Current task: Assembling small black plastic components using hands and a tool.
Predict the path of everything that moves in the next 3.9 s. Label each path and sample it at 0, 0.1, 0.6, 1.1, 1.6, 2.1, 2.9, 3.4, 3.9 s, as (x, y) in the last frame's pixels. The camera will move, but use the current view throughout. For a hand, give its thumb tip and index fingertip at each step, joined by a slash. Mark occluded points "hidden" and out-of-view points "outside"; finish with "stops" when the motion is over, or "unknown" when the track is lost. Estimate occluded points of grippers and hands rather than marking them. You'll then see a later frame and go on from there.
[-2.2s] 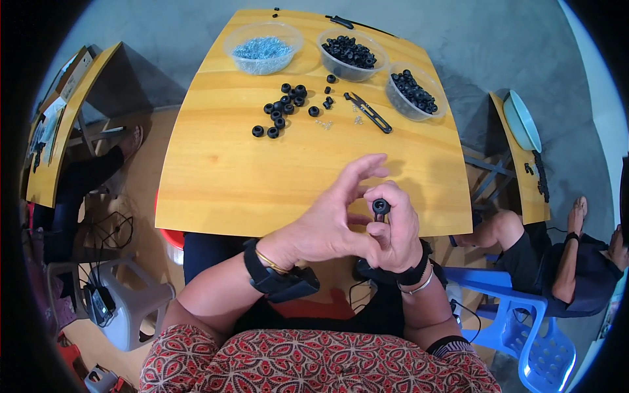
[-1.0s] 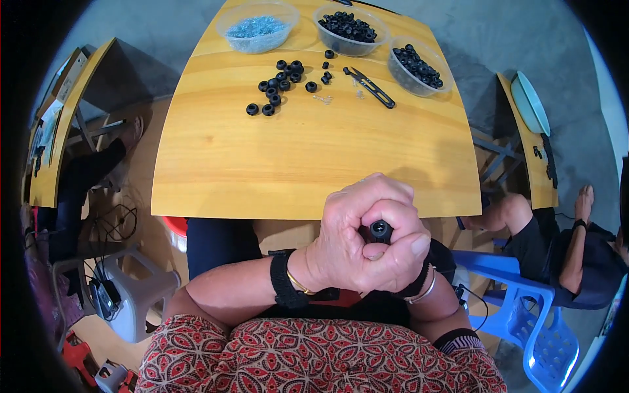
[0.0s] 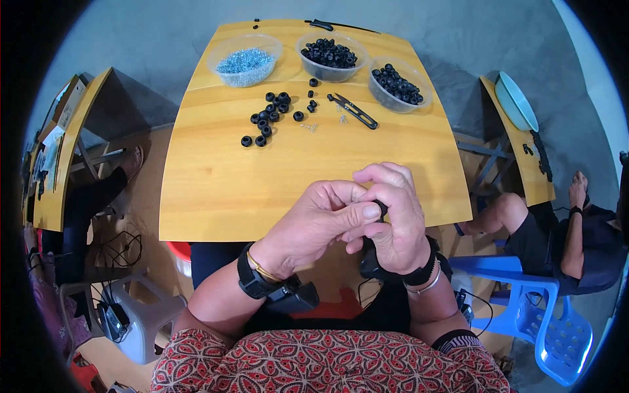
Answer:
black plastic cord lock assembly: (379, 208) (377, 211) (364, 200) (372, 214) (369, 233) (379, 213) (372, 206) (372, 228) (371, 231)
left hand: (371, 205)/(382, 209) (373, 208)/(382, 219) (360, 195)/(370, 210) (387, 293)/(383, 164) (405, 258)/(402, 191) (371, 205)/(383, 216) (362, 209)/(376, 206) (406, 267)/(400, 203) (403, 261)/(390, 200)
right hand: (358, 234)/(368, 192) (353, 234)/(362, 193) (359, 225)/(348, 188) (351, 240)/(358, 204) (346, 244)/(362, 217) (362, 235)/(366, 195) (363, 228)/(359, 193) (345, 243)/(360, 221) (348, 256)/(352, 222)

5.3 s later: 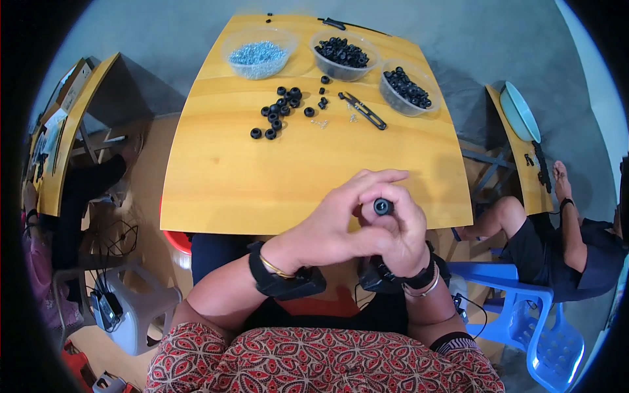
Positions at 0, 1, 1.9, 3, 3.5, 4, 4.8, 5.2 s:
black plastic cord lock assembly: (382, 206) (375, 186) hidden hidden hidden hidden hidden hidden
round black plastic housing: (324, 80) (324, 80) (324, 80) (327, 80) (341, 108) (319, 166) (314, 155) (324, 165)
left hand: (394, 233)/(398, 197) (364, 181)/(367, 189) (328, 167)/(341, 174) (322, 171)/(335, 177) (321, 164)/(336, 169) (316, 159)/(334, 164) (314, 159)/(331, 145) (320, 166)/(335, 155)
right hand: (379, 221)/(367, 200) (381, 189)/(379, 183) (402, 103)/(402, 93) (342, 90)/(336, 84) (349, 119)/(341, 111) (375, 118)/(367, 121) (363, 106)/(367, 107) (384, 166)/(377, 165)

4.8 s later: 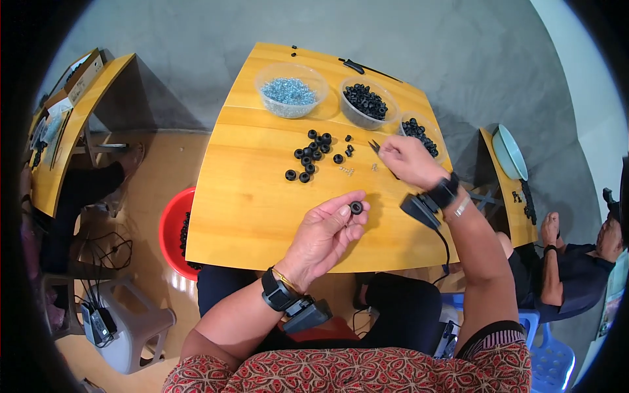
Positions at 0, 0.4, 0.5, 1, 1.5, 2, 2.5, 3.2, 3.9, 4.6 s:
round black plastic housing: (356, 207) (371, 219) (373, 220) (375, 219) stops
small black plastic plunger: hidden (427, 218) (419, 218) (410, 219) (402, 222) (399, 217) (396, 212) (388, 214) (385, 217) (381, 222)
small metal spring: hidden (404, 219) (398, 219) (388, 216) (379, 219) (372, 220) (370, 223) (375, 224) (373, 222) hidden
left hand: (349, 208)/(362, 196) (359, 216)/(370, 207) (360, 216)/(371, 210) (359, 219)/(370, 216) (364, 224)/(369, 223) (366, 223)/(371, 220) stops
right hand: (385, 158)/(387, 159) (411, 219)/(405, 217) (401, 219)/(396, 217) (392, 220)/(386, 214) (382, 224)/(377, 217) (389, 216)/(383, 204) (401, 212)/(386, 207) (392, 219)/(376, 209) (387, 224)/(388, 216) (385, 227)/(384, 217)

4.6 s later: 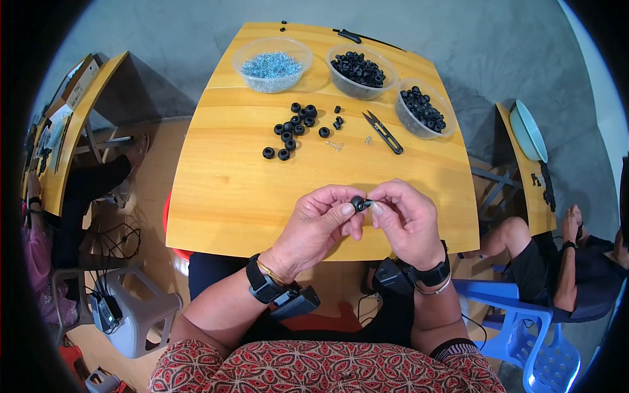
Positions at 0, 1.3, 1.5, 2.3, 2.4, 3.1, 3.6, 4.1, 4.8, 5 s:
small black plastic plunger: (369, 203) (367, 208) (367, 206) (365, 209) (366, 211) (366, 211) (369, 216) (369, 219) hidden hidden
right hand: (374, 209)/(372, 198) (370, 215)/(371, 211) (370, 211)/(371, 205) (368, 212)/(373, 209) (368, 214)/(372, 211) (366, 215)/(373, 216) (368, 221)/(374, 219) (371, 222)/(376, 219) (375, 219)/(371, 219) (377, 218)/(371, 218)

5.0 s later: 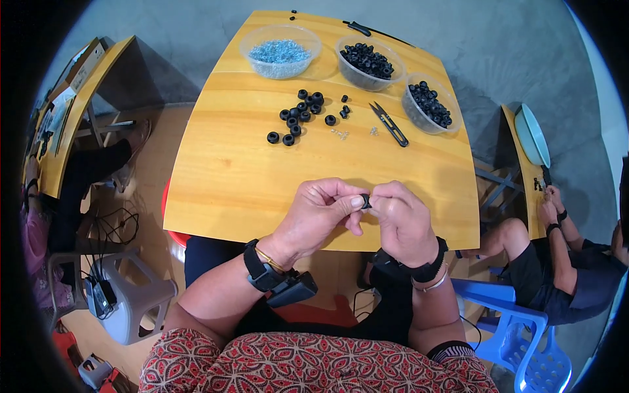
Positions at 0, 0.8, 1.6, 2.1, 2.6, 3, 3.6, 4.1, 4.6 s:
small black plastic plunger: hidden (371, 197) (370, 204) (378, 206) (379, 205) (380, 205) hidden hidden (373, 210)
left hand: (359, 200)/(366, 200) (357, 200)/(362, 186) (360, 199)/(368, 195) (363, 203)/(354, 160) (363, 207)/(371, 186) (362, 202)/(371, 189) (365, 205)/(368, 184) (365, 208)/(366, 197) (357, 195)/(363, 208)
right hand: (380, 208)/(375, 208) (371, 198)/(373, 200) (365, 211)/(373, 211) (365, 221)/(358, 192) (365, 215)/(362, 192) (368, 210)/(363, 190) (362, 213)/(360, 191) (353, 222)/(352, 194) (361, 218)/(363, 196)

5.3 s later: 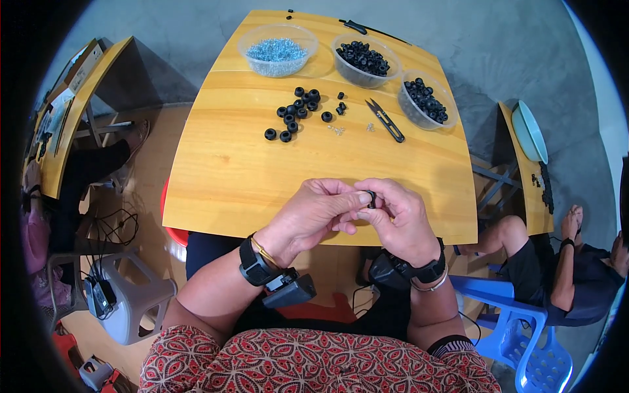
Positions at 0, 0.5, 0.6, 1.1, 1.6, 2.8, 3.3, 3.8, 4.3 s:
left hand: (362, 195)/(364, 201) (359, 194)/(362, 204) (360, 198)/(364, 207) (361, 197)/(365, 210) (374, 251)/(387, 184) (369, 199)/(371, 206) (361, 195)/(370, 202) (363, 197)/(369, 206) (361, 198)/(366, 207)
right hand: (364, 212)/(361, 189) (362, 214)/(361, 193) (361, 214)/(360, 192) (357, 211)/(355, 189) (364, 221)/(362, 198) (371, 224)/(366, 191) (368, 217)/(384, 206) (376, 216)/(382, 218) (377, 216)/(378, 218)

